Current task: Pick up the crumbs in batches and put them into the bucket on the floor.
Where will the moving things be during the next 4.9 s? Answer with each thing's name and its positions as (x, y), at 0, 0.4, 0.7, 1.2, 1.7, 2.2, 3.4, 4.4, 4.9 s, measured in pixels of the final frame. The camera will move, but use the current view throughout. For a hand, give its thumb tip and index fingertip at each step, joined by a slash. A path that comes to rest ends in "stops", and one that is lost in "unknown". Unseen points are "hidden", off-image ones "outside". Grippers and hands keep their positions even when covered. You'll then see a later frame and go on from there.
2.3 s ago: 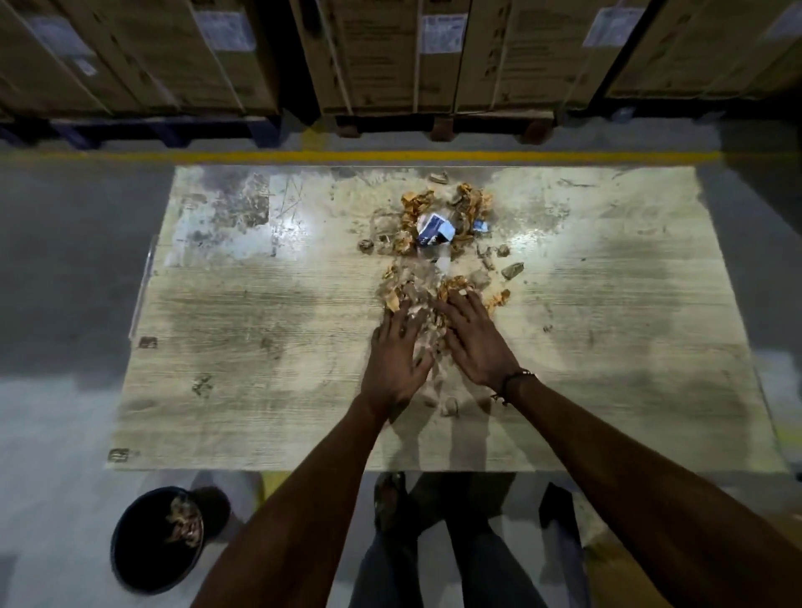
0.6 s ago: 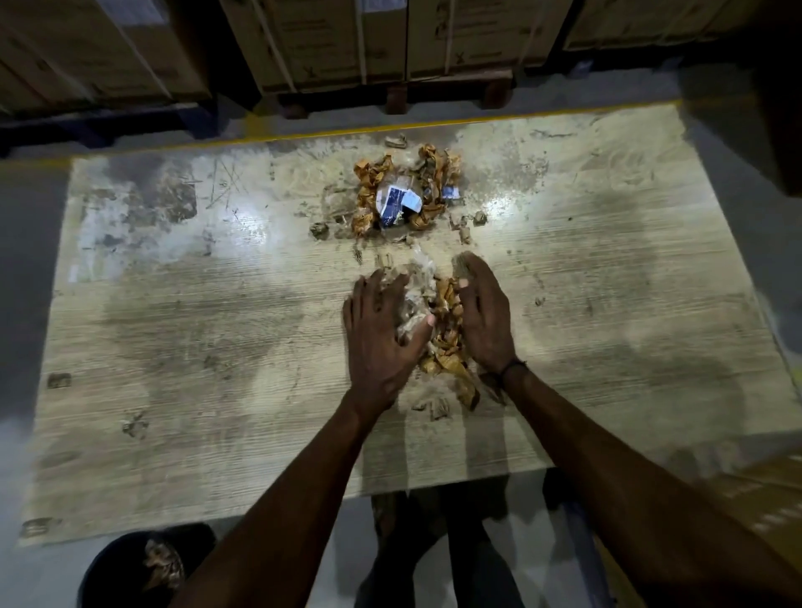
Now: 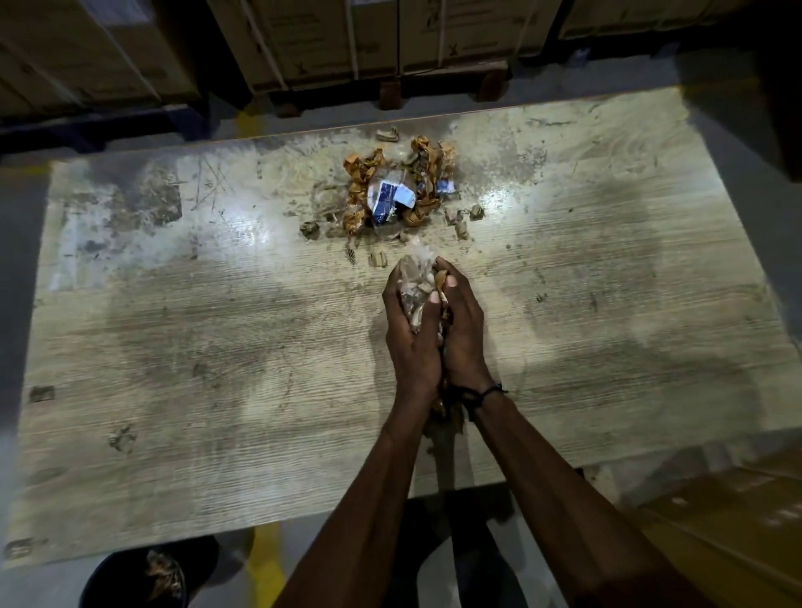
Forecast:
bunch of brown and clear scraps: (426, 298) (431, 306) (428, 290) (384, 238) (238, 254) outside outside (207, 529) (215, 542)
left hand: (430, 296)/(404, 268) (429, 293)/(423, 265) (401, 234)/(422, 220) (297, 117)/(294, 86) unknown
right hand: (447, 282)/(436, 264) (437, 279)/(443, 248) (445, 251)/(422, 226) (333, 107)/(343, 165) outside unknown

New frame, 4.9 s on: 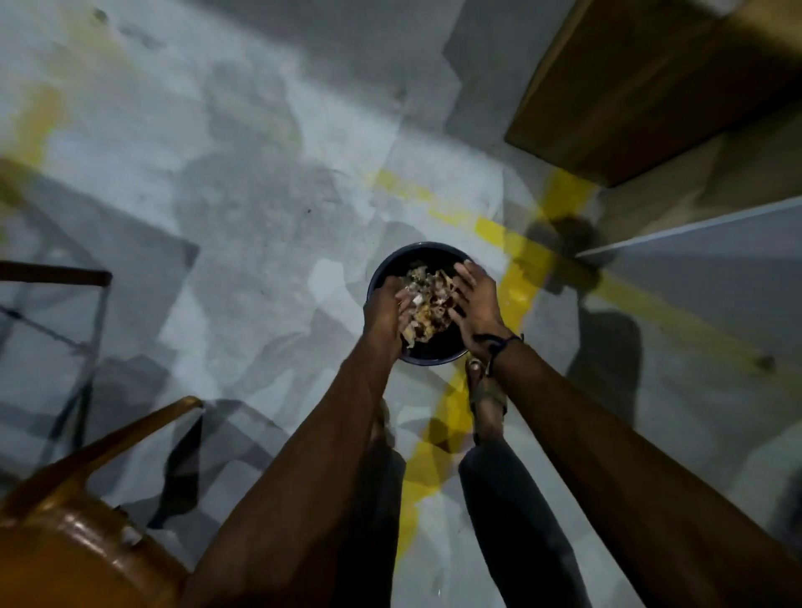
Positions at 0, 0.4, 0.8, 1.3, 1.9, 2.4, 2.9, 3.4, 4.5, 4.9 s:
left hand: (403, 287)/(409, 291) (452, 286)/(469, 286) unknown
right hand: (460, 266)/(450, 271) (690, 301)/(596, 275) unknown

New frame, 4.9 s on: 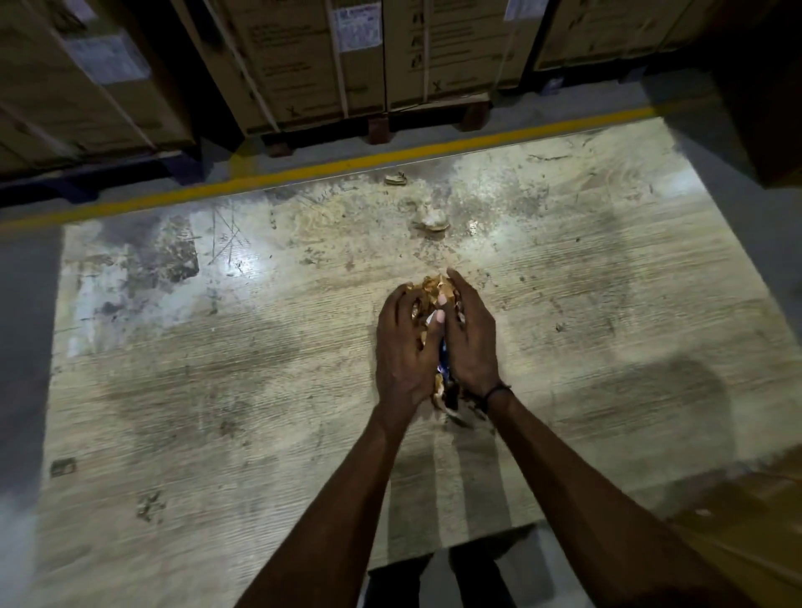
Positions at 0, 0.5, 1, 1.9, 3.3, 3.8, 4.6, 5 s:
bunch of brown scraps with blue wrapper: (436, 326) (434, 344) (456, 315) (302, 341) outside outside outside outside
left hand: (437, 310)/(419, 292) (424, 307)/(420, 302) (448, 265)/(451, 257) (237, 312)/(261, 293) outside outside outside outside
right hand: (445, 297)/(448, 274) (435, 296)/(428, 307) (453, 264)/(463, 257) (234, 288)/(233, 311) outside outside outside outside

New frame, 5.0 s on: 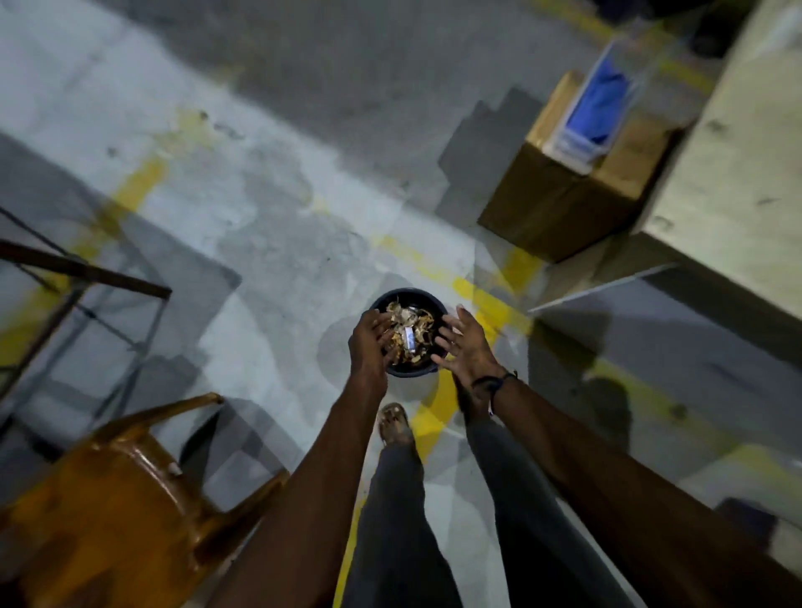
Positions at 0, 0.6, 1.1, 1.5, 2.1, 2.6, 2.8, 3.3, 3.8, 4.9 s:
small crumb: hidden hidden hidden hidden (610, 409) (610, 409) (610, 409) (587, 397) (583, 396) (518, 434)
small crumb: hidden hidden hidden hidden hidden (615, 386) (615, 386) (597, 375) (596, 377) (528, 415)
left hand: (378, 316)/(395, 318) (693, 380)/(728, 403) outside outside (738, 492)/(744, 496) (593, 427)/(596, 425) (578, 410)/(582, 410) (589, 397)/(579, 387) (578, 392)/(577, 388) (505, 425)/(504, 421)
right hand: (452, 310)/(440, 322) (801, 464)/(710, 431) outside outside outside (660, 433)/(644, 433) (628, 412)/(621, 409) (591, 378)/(598, 372) (599, 378)/(591, 378) (524, 414)/(525, 418)

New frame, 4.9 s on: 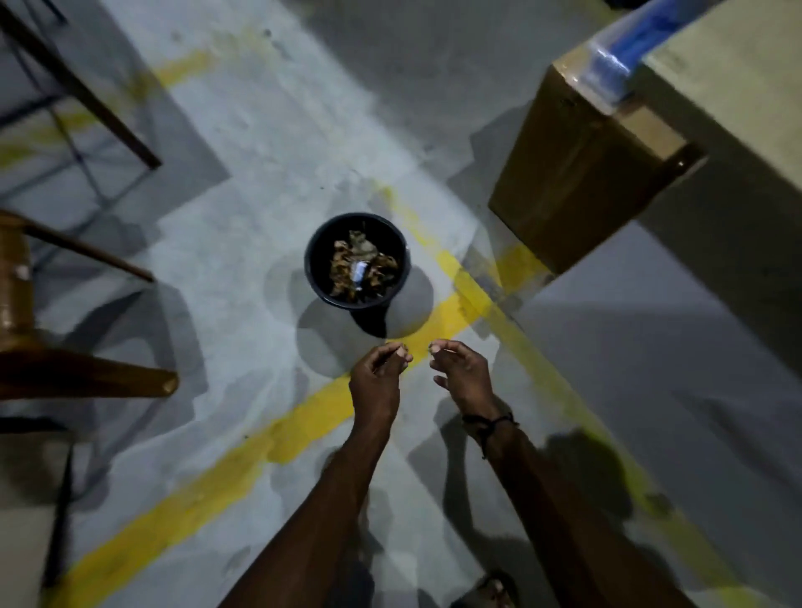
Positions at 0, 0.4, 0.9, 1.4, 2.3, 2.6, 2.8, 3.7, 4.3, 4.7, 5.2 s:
small crumb: (403, 351) (337, 276) hidden hidden hidden hidden hidden hidden hidden hidden hidden
small crumb: (434, 347) (365, 275) hidden hidden hidden hidden hidden hidden hidden hidden hidden
left hand: (401, 355)/(404, 350) (347, 285)/(345, 281) (326, 279)/(330, 275) (367, 286)/(373, 285) unknown
right hand: (431, 350)/(430, 352) (366, 277)/(363, 277) (370, 277)/(364, 269) (418, 285)/(411, 281) unknown

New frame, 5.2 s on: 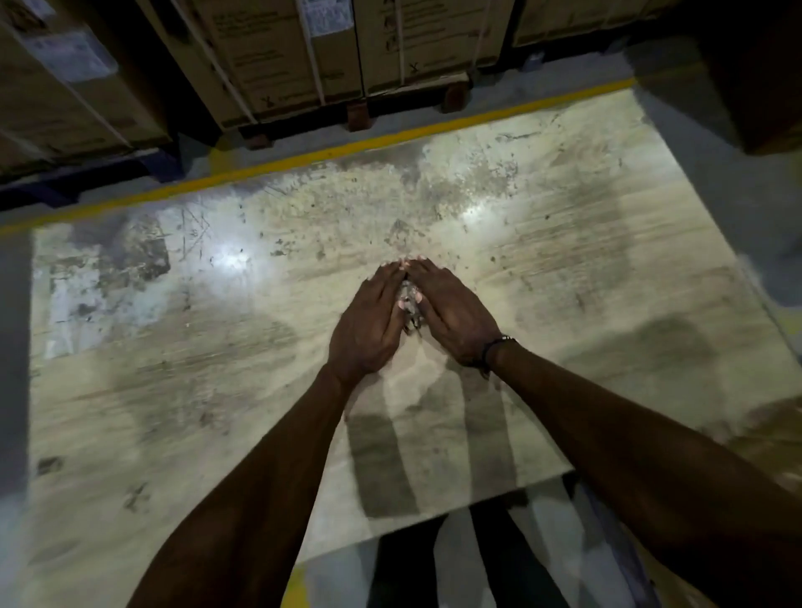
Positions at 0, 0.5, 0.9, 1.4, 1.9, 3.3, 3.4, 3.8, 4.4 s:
small bunch of pale crumbs: (411, 307) (418, 391) (419, 389) (426, 389) (431, 393) (445, 383) (447, 385) (433, 377) (357, 390)
left hand: (398, 300)/(399, 269) (394, 395)/(378, 350) (349, 383)/(307, 355) (396, 365)/(384, 329) (394, 400)/(366, 364) (467, 405)/(456, 373) (466, 405)/(457, 372) (451, 376)/(435, 368) (343, 360)/(353, 380)
right hand: (421, 294)/(411, 264) (455, 378)/(463, 335) (496, 352)/(518, 319) (541, 399)/(541, 363) (477, 349)/(462, 324) (478, 360)/(461, 329) (476, 361)/(461, 331) (474, 362)/(459, 337) (422, 390)/(425, 371)

